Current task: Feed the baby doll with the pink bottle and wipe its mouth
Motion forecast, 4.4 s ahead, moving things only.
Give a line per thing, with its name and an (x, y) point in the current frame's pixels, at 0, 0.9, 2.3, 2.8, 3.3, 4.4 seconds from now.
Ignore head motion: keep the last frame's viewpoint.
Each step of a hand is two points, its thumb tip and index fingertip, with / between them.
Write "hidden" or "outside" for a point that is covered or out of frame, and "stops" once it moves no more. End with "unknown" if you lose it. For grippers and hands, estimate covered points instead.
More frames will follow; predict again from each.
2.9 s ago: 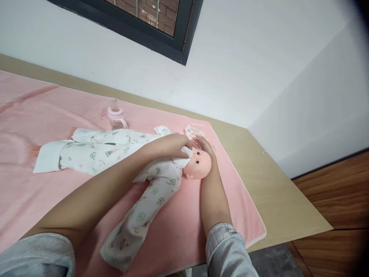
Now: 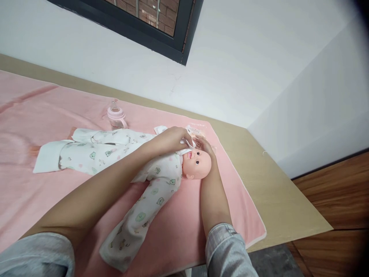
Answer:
pink baby bottle: (116, 119) (116, 119) (116, 119) (116, 116) hidden (179, 123)
clear bottle cap: (114, 105) (114, 105) (114, 105) (113, 105) hidden (195, 108)
white wipe: (186, 148) (183, 129) (107, 84) hidden hidden hidden
left hand: (188, 146)/(192, 148) (177, 126)/(181, 128) (120, 89)/(112, 84) (127, 119)/(113, 106) unknown

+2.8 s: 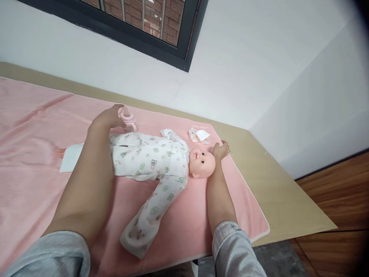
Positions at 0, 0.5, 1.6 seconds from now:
pink baby bottle: (128, 121) hidden (187, 126)
clear bottle cap: (126, 111) hidden (201, 113)
right hand: (218, 140)/(221, 140) (217, 142)/(221, 141) (197, 118)/(202, 100)

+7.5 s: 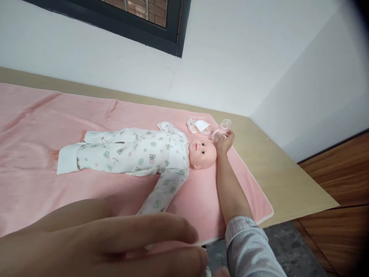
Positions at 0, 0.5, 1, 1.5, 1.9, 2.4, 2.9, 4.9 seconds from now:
pink baby bottle: (219, 134) (219, 133) (223, 130) (206, 113) (186, 119) (182, 117) (169, 110) (123, 122)
clear bottle cap: (226, 125) (225, 124) (232, 121) (218, 92) (194, 97) (196, 107) (214, 109) (215, 140)
right hand: (224, 138)/(228, 131) (219, 135)/(227, 129) (221, 130)/(231, 126) (205, 116)/(215, 97) (183, 129)/(191, 98) (195, 124)/(204, 94) (214, 112)/(220, 104) (224, 134)/(223, 134)

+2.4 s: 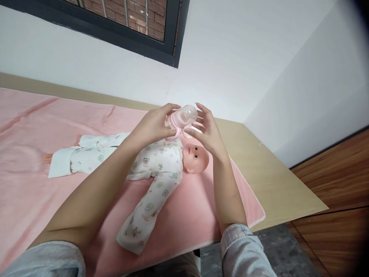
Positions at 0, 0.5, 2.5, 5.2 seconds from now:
pink baby bottle: (175, 123) (164, 117) (119, 127) hidden
clear bottle cap: (189, 114) (207, 116) (210, 145) (210, 143)
left hand: (176, 131)/(183, 111) (161, 124)/(167, 111) (134, 115)/(115, 93) (180, 100)/(184, 107)
right hand: (186, 130)/(196, 103) (206, 119)/(212, 111) (218, 139)/(217, 139) (174, 148)/(176, 142)

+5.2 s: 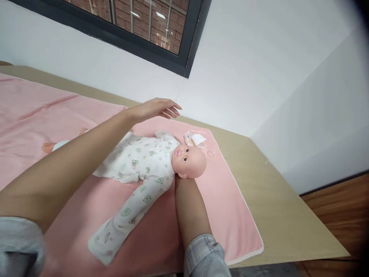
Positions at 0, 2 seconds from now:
left hand: (180, 107)/(185, 115) (152, 144)/(168, 135)

